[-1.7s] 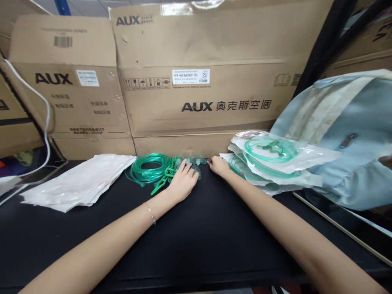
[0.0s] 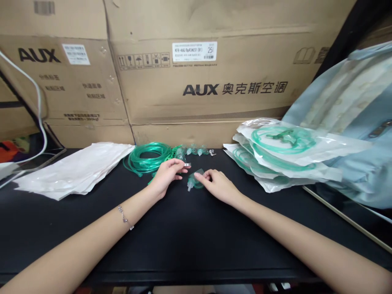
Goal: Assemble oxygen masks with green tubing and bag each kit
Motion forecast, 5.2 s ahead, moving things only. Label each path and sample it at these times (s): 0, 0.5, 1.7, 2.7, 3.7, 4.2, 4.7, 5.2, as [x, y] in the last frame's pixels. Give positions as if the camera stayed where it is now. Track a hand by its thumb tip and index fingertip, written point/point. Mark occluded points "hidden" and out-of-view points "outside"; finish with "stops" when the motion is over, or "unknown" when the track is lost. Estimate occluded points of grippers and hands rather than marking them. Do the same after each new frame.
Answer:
clear green oxygen mask: [195, 180] [196, 174] [199, 175] [200, 173] [208, 180] [205, 189] [203, 190] [201, 190]
small metal nose clip: [187, 166] [194, 167] [199, 170] [199, 168] [205, 168] [209, 172] [208, 175] [205, 176]
left hand: [187, 163]/[187, 166] [193, 165]/[190, 169] [198, 167]/[191, 168] [196, 168]/[193, 169] [202, 169]/[204, 168] [207, 177]/[206, 179] stops
right hand: [196, 172]/[203, 178] [196, 177]/[196, 169] [200, 175]/[200, 176] [206, 171]/[206, 171] [213, 168]/[217, 175] [213, 173]/[218, 179] [210, 179]/[212, 181] [206, 178]/[212, 182]

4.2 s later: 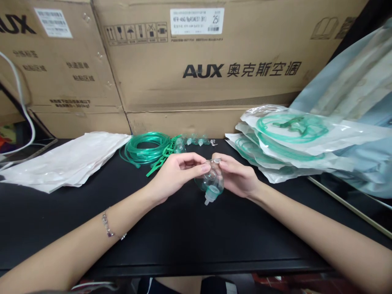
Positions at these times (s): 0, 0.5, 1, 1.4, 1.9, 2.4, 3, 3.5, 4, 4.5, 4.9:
clear green oxygen mask: [211, 180] [207, 182] [205, 182] [210, 180] [213, 183] [214, 189] [206, 181] [217, 183] [218, 183] [219, 179] [219, 178]
small metal nose clip: [213, 163] [212, 166] [209, 166] [209, 167] [211, 171] [214, 176] [207, 165] [212, 170] [211, 172] [212, 169] [211, 166]
left hand: [211, 167]/[210, 170] [210, 167]/[210, 169] [208, 167]/[209, 169] [209, 170]/[209, 170] [211, 172]/[211, 175] [214, 177]/[212, 182] [207, 166]/[204, 171] [213, 173]/[211, 179] [213, 173]/[210, 181] [213, 171]/[211, 175] [212, 169]/[213, 172]
right hand: [219, 163]/[223, 170] [215, 170]/[217, 171] [210, 168]/[217, 173] [209, 170]/[215, 172] [212, 176]/[219, 177] [215, 178]/[222, 180] [211, 164]/[218, 172] [215, 167]/[226, 172] [212, 170]/[228, 173] [215, 166]/[228, 170] [215, 164]/[226, 168]

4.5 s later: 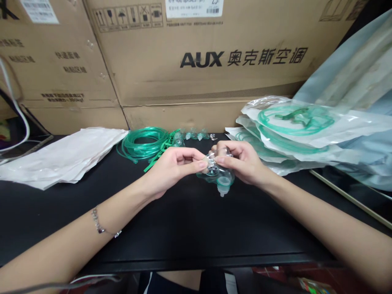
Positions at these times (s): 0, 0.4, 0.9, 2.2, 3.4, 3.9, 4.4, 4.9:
clear green oxygen mask: [219, 173] [218, 173] [211, 179] [216, 188] [210, 172] [201, 164] [198, 168] [198, 167]
small metal nose clip: [211, 163] [210, 160] [210, 162] [210, 173] [210, 160] [203, 150] [200, 157] [200, 156]
left hand: [212, 164]/[210, 169] [211, 163]/[212, 166] [210, 166]/[209, 172] [206, 180]/[211, 183] [207, 164]/[204, 154] [200, 155]/[198, 147] [202, 160]/[199, 153] [204, 161]/[200, 152]
right hand: [214, 160]/[228, 164] [214, 157]/[225, 162] [213, 162]/[218, 171] [218, 175]/[216, 180] [215, 157]/[209, 159] [206, 156]/[206, 155] [201, 162]/[191, 161] [199, 162]/[196, 165]

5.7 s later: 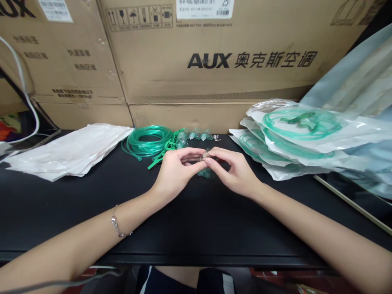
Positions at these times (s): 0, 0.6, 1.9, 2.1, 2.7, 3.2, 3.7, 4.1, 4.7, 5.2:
clear green oxygen mask: [205, 167] [198, 162] [206, 162] stops
small metal nose clip: [205, 155] [193, 151] [203, 155] stops
left hand: [213, 163]/[208, 154] [200, 151]/[196, 147] [195, 173]/[199, 164] [195, 184]/[199, 166] unknown
right hand: [206, 161]/[204, 167] [205, 161]/[203, 151] [218, 151]/[213, 158] [222, 175]/[213, 158] [221, 180]/[211, 162] [221, 180]/[211, 163] unknown

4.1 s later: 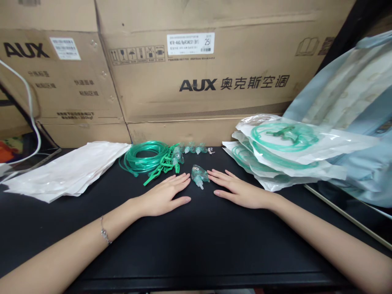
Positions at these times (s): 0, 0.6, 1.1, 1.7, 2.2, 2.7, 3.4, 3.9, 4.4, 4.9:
green elastic strap: hidden hidden [179, 163] [160, 138] [158, 139] [178, 148] [195, 174] [201, 173] [198, 179] [200, 177]
clear green oxygen mask: [177, 155] [177, 155] [177, 158] [176, 163] [185, 157] [187, 160] stops
left hand: [190, 199]/[193, 179] [184, 177]/[182, 171] [182, 157]/[179, 162] [160, 132]/[162, 134] [156, 129]/[162, 132] [170, 144]/[171, 153] [195, 168]/[190, 173] [187, 169]/[186, 175] [181, 177]/[177, 186] [185, 189]/[177, 196]

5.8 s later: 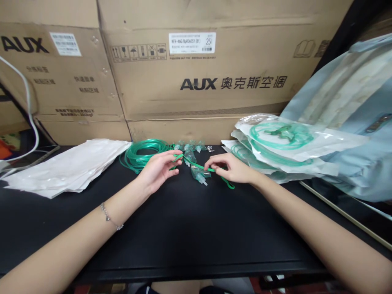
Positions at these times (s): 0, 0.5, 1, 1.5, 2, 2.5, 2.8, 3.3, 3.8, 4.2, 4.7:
clear green oxygen mask: [200, 173] [200, 173] [200, 173] [201, 173] [193, 180] [198, 175] [198, 175] [198, 180] [198, 182] stops
green elastic strap: [205, 168] [193, 173] [202, 175] [211, 191] [203, 196] [206, 194] [207, 191] [203, 192] [204, 196] stops
left hand: [178, 160]/[181, 153] [200, 171]/[201, 164] [194, 172]/[193, 170] [197, 182]/[202, 184] [188, 184]/[190, 176] [188, 184]/[182, 184] [189, 173]/[185, 175] [193, 166]/[190, 164] [195, 170]/[193, 168] [195, 169]/[193, 167] [196, 174]/[194, 170]
right hand: [213, 169]/[207, 172] [197, 171]/[193, 163] [202, 177]/[202, 176] [206, 165]/[201, 166] [196, 178]/[193, 171] [197, 173]/[195, 168] [199, 171]/[199, 170] [195, 174]/[196, 177] [195, 176]/[194, 176] stops

